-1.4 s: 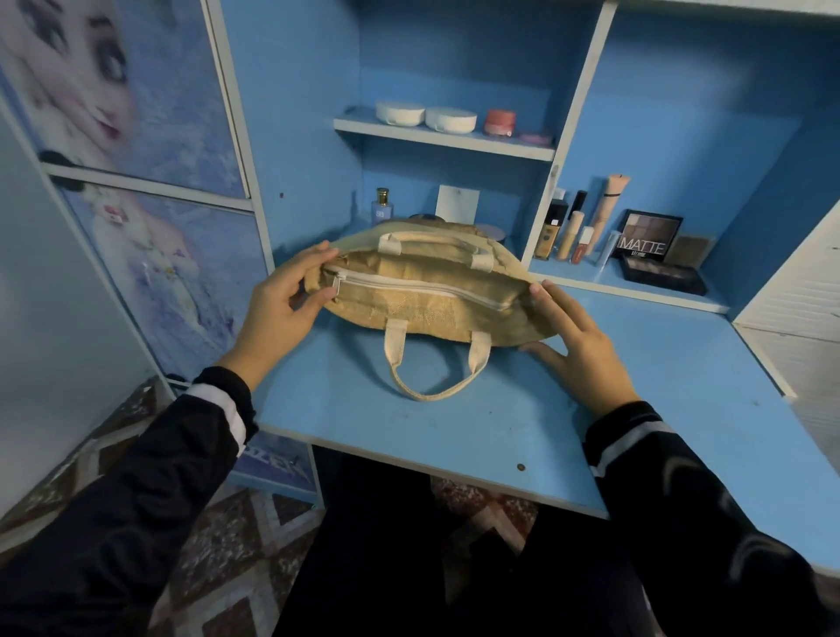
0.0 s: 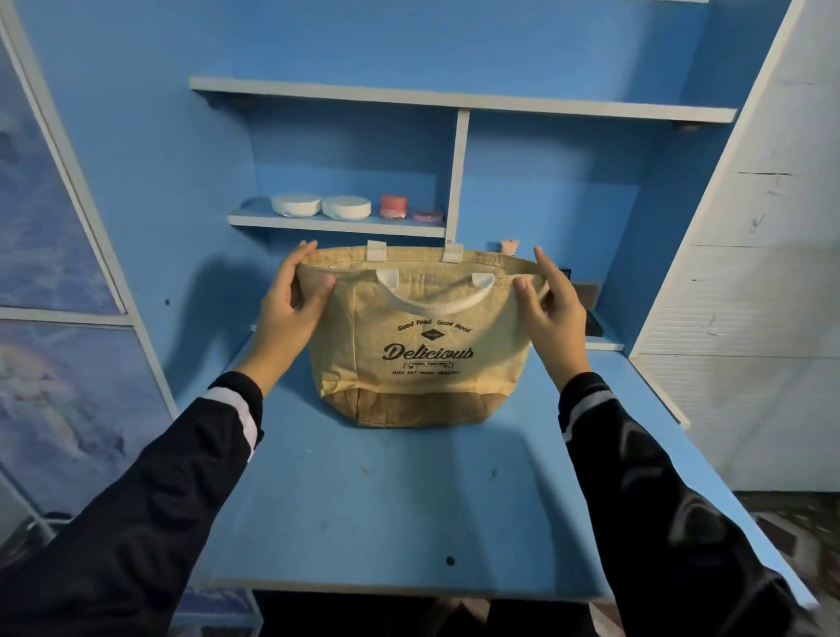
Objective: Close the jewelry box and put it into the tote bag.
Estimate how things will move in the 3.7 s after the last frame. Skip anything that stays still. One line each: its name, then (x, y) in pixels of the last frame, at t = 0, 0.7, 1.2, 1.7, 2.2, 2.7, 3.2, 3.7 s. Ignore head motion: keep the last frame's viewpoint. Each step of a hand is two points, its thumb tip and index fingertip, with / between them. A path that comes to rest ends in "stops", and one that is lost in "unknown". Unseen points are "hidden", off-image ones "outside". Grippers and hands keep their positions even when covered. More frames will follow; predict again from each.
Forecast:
tan canvas tote bag: (420, 336) (419, 331) (420, 333) (430, 335) (520, 333) (554, 328) stops
left hand: (335, 276)/(318, 245) (360, 288)/(303, 233) (373, 312)/(308, 259) (391, 328)/(319, 268) (485, 340)/(421, 273) (528, 324)/(469, 261) (522, 334)/(464, 270) (516, 340)/(464, 278)
right hand: (519, 281)/(535, 250) (480, 302)/(534, 255) (472, 323)/(526, 273) (477, 331)/(530, 281) (568, 332)/(624, 285) (598, 336)/(648, 286) (601, 340)/(649, 295) (599, 347)/(648, 303)

